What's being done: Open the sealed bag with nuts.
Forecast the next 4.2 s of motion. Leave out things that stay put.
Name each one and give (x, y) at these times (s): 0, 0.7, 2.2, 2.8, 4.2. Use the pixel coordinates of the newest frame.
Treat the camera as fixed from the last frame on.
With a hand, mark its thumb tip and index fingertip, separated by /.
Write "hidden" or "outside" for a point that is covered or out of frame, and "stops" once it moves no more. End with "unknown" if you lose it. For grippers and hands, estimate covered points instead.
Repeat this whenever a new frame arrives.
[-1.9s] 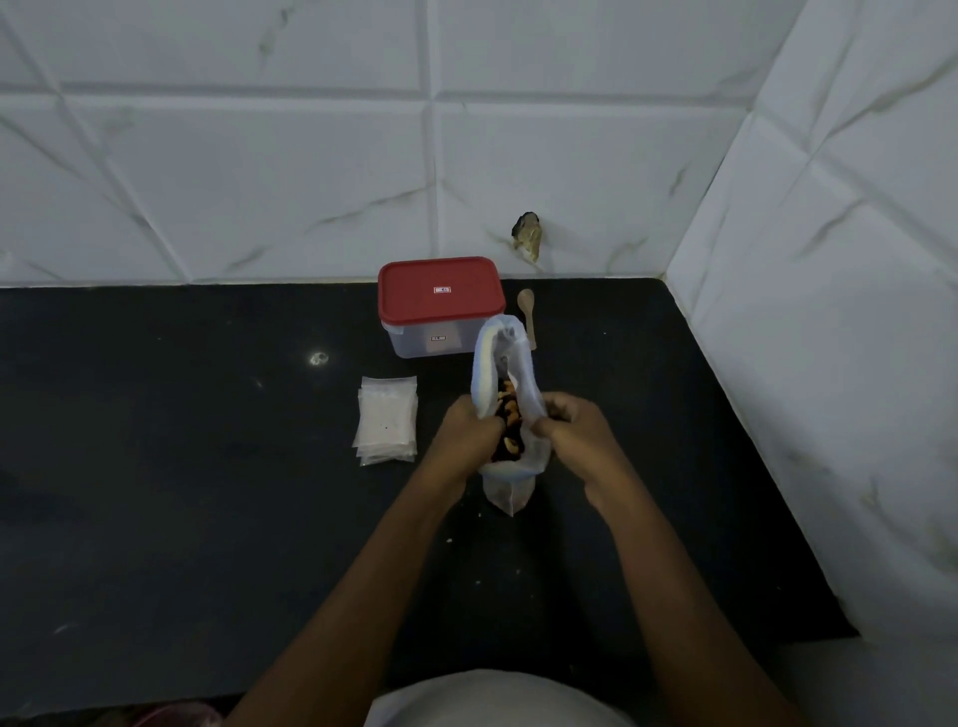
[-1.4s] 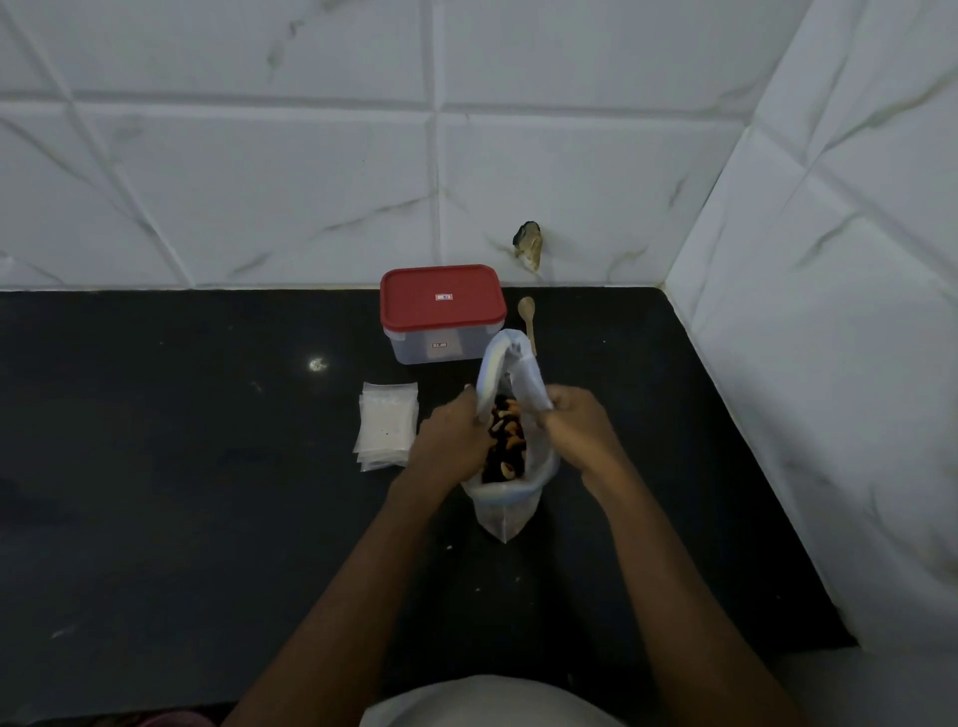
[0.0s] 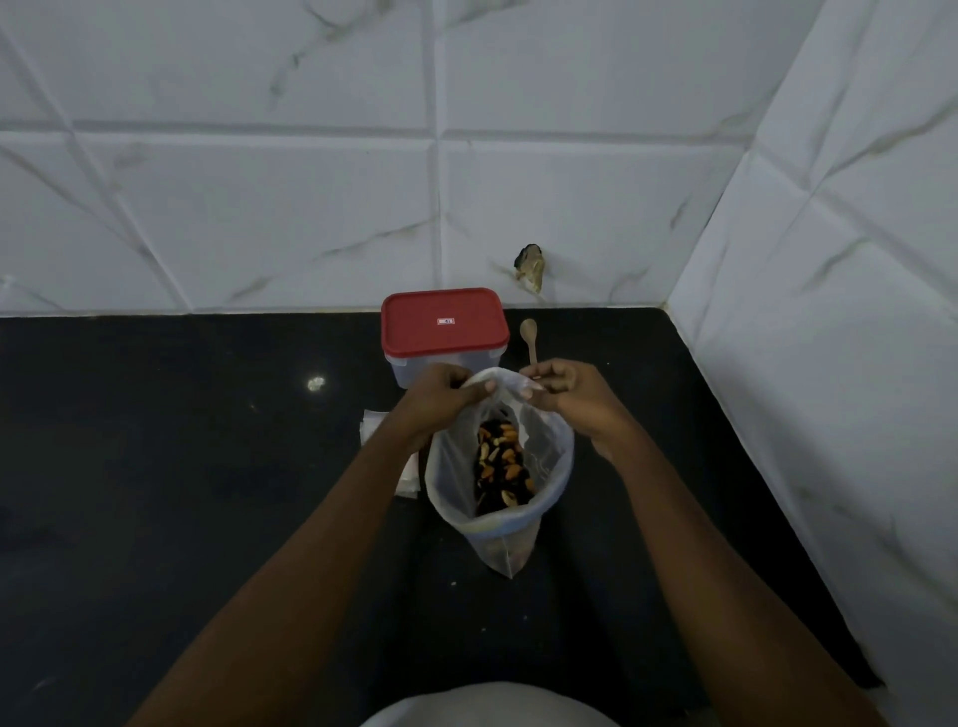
large plastic bag of nuts: (500, 465) (504, 467) (504, 450) (501, 438) (490, 465)
left hand: (493, 381)/(488, 398) (480, 390)/(479, 399) (490, 485)/(488, 484) (450, 449)/(470, 446) (469, 422)/(458, 422)
right hand: (523, 394)/(519, 378) (527, 410)/(521, 412) (531, 484)/(521, 478) (551, 458)/(527, 453) (494, 409)/(501, 399)

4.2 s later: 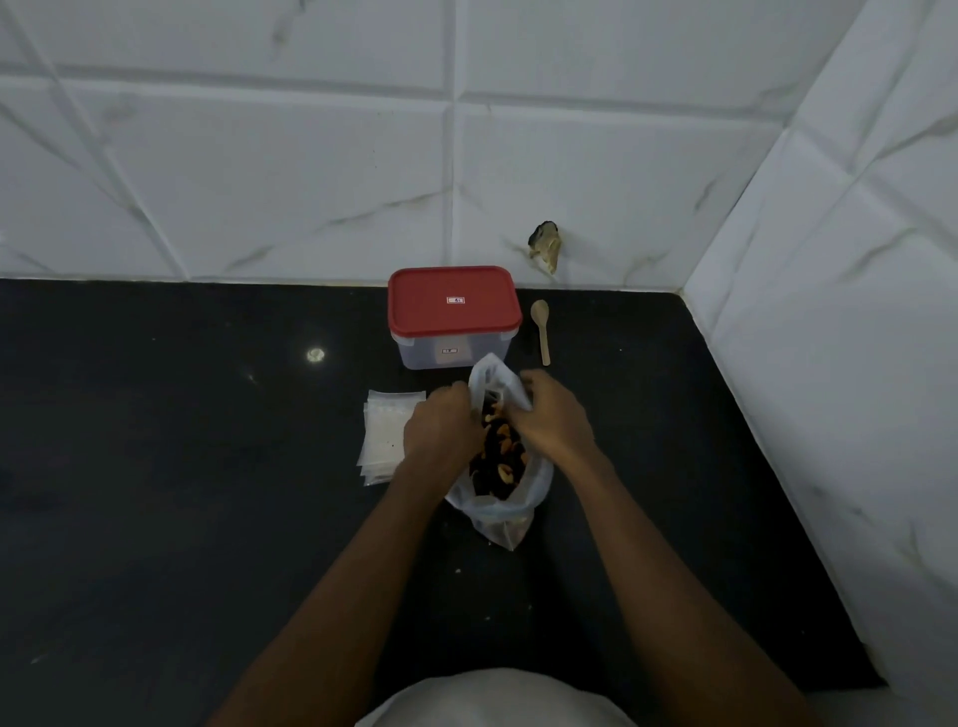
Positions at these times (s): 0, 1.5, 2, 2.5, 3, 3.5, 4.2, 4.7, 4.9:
left hand: (478, 408)/(467, 407) (470, 364)/(471, 372) (470, 377)/(463, 398) (475, 413)/(480, 400) (472, 449)/(471, 448) (483, 495)/(472, 501) (472, 449)/(493, 460) (479, 472)/(461, 491) (478, 425)/(448, 413)
right hand: (506, 396)/(512, 385) (513, 395)/(518, 396) (527, 404)/(522, 405) (534, 431)/(526, 424) (519, 478)/(511, 473) (516, 499)/(508, 497) (531, 480)/(510, 475) (531, 476)/(522, 461) (513, 438)/(530, 427)

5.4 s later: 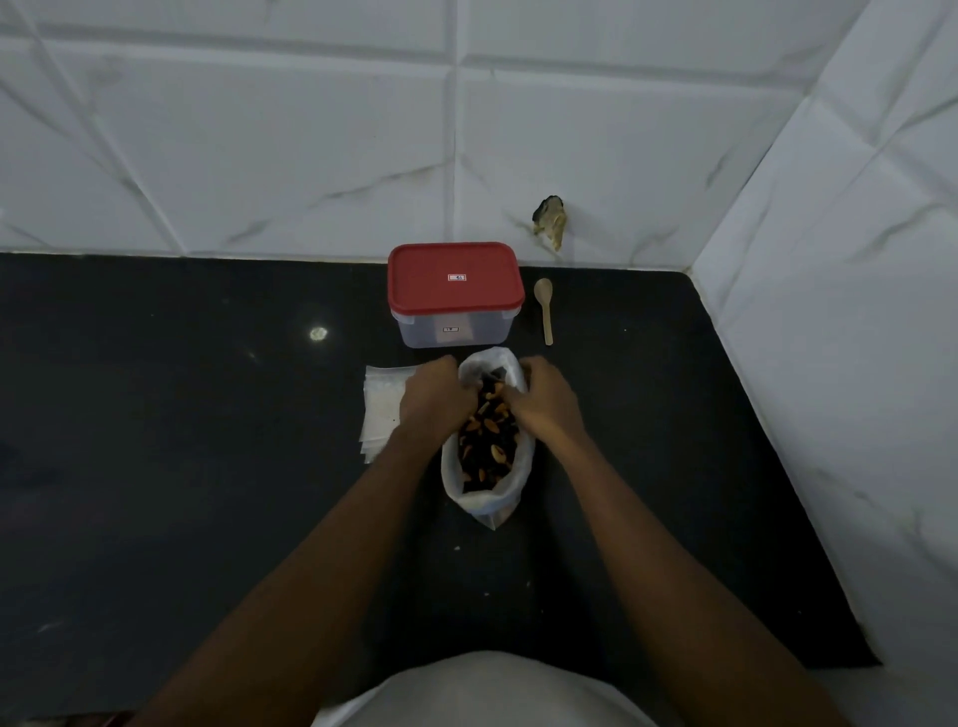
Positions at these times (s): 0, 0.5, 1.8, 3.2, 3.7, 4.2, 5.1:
left hand: (467, 381)/(460, 384) (464, 370)/(459, 370) (482, 396)/(480, 383) (490, 471)/(486, 468) (464, 448)/(480, 452) (490, 448)/(450, 431) (474, 412)/(462, 399)
right hand: (503, 383)/(514, 370) (509, 373)/(509, 374) (523, 402)/(522, 401) (524, 483)/(516, 475) (549, 459)/(526, 459) (535, 451)/(548, 440) (496, 400)/(517, 391)

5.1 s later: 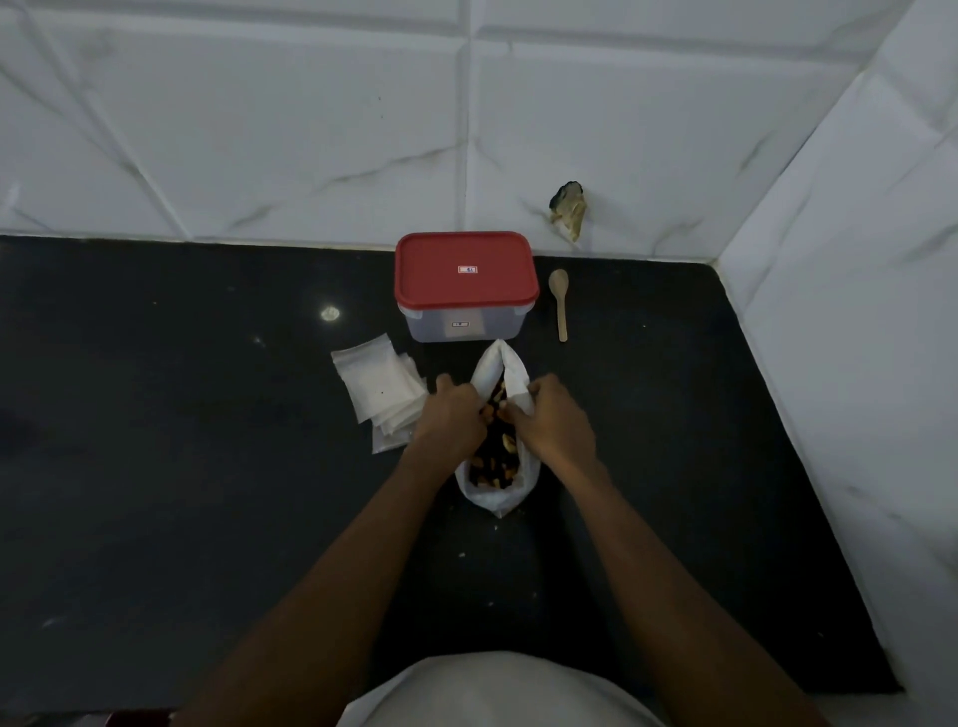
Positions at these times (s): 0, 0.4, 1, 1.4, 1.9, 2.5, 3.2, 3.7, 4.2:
large plastic bag of nuts: (498, 430) (505, 432) (512, 454) (512, 458) (505, 457) (508, 454) (511, 443) stops
left hand: (483, 413)/(470, 398) (483, 393)/(479, 396) (501, 398)/(491, 369) (496, 405)/(487, 363) (480, 391)/(478, 398) (475, 440)/(465, 434) (491, 488)/(484, 487) (485, 489)/(486, 462) (493, 500)/(497, 472)
right hand: (506, 401)/(528, 392) (531, 400)/(528, 395) (532, 378)/(545, 388) (544, 413)/(540, 399) (533, 405)/(524, 404) (552, 443)/(552, 446) (535, 483)/(531, 479) (538, 487)/(530, 472) (528, 504)/(521, 484)

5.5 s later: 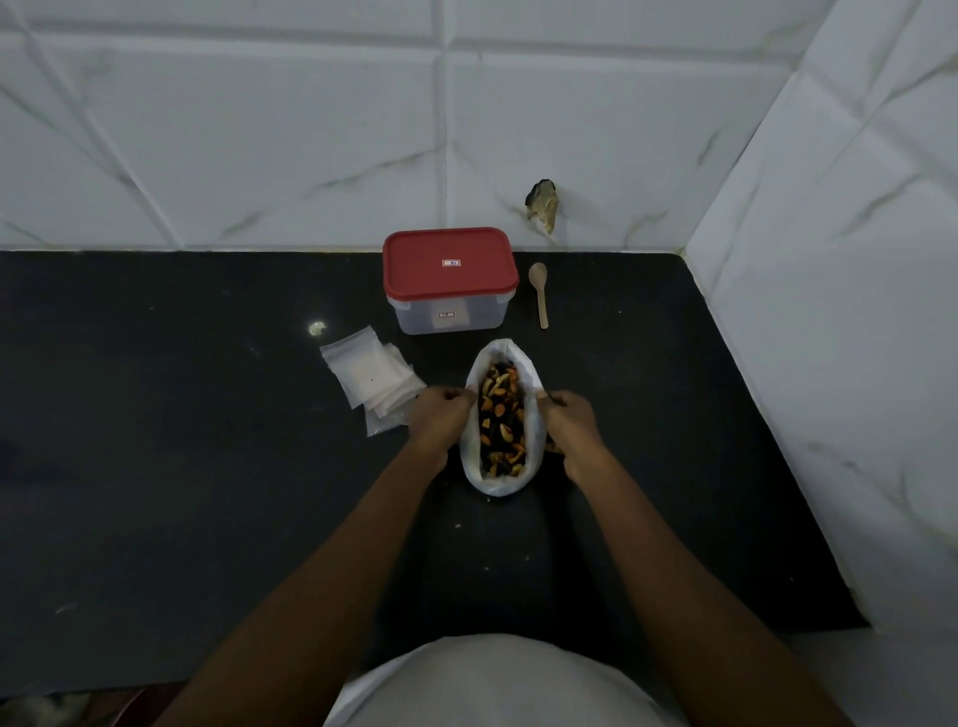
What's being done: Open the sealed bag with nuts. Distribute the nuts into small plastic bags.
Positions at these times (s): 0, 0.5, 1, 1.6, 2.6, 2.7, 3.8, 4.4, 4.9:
large plastic bag of nuts: (501, 417) (503, 422) (501, 425) (501, 424) (501, 425) (501, 424) (558, 407) (567, 401) (567, 401)
left hand: (472, 388)/(470, 390) (475, 360)/(474, 375) (468, 357)/(471, 368) (481, 341)/(483, 363) (488, 345)/(488, 363) (479, 344)/(482, 360) (523, 410)/(523, 396) (465, 378)/(467, 374) (352, 377)/(326, 380)
right hand: (536, 396)/(532, 401) (527, 365)/(527, 376) (525, 368)/(523, 369) (511, 342)/(508, 364) (506, 343)/(503, 362) (519, 347)/(517, 357) (594, 400)/(596, 391) (574, 365)/(569, 353) (405, 367)/(403, 364)

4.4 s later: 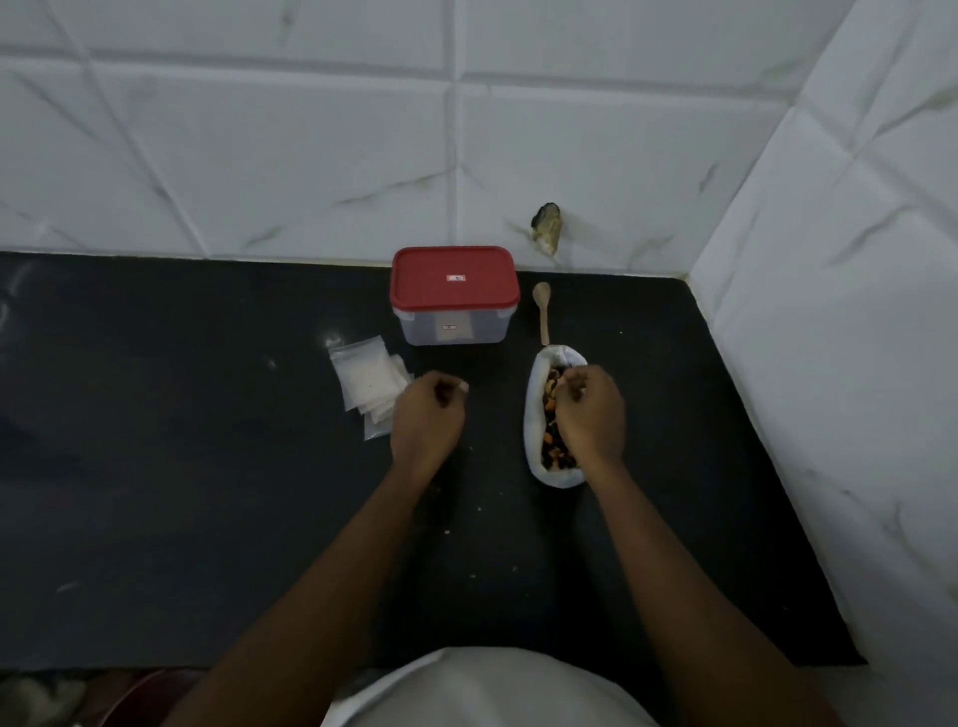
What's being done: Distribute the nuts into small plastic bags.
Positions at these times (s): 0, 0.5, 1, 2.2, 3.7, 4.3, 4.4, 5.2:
small clear zip bag: hidden (362, 372) (377, 368) (458, 381) (484, 368) (504, 396) (504, 391) (503, 415)
small wooden spoon: (543, 312) (543, 312) (543, 312) (543, 312) (543, 312) (544, 310) (552, 301) (619, 394)
left hand: (461, 386)/(464, 383) (354, 381)/(330, 384) (356, 394)/(358, 385) (441, 389)/(436, 372) (504, 373)/(490, 341) (523, 402)/(507, 376) (521, 392)/(506, 372) (526, 439)/(508, 386)
right hand: (569, 379)/(564, 368) (406, 374)/(404, 371) (383, 344)/(395, 326) (496, 383)/(483, 370) (540, 323)/(540, 334) (538, 324)/(555, 328) (545, 317)/(558, 325) (632, 407)/(629, 404)

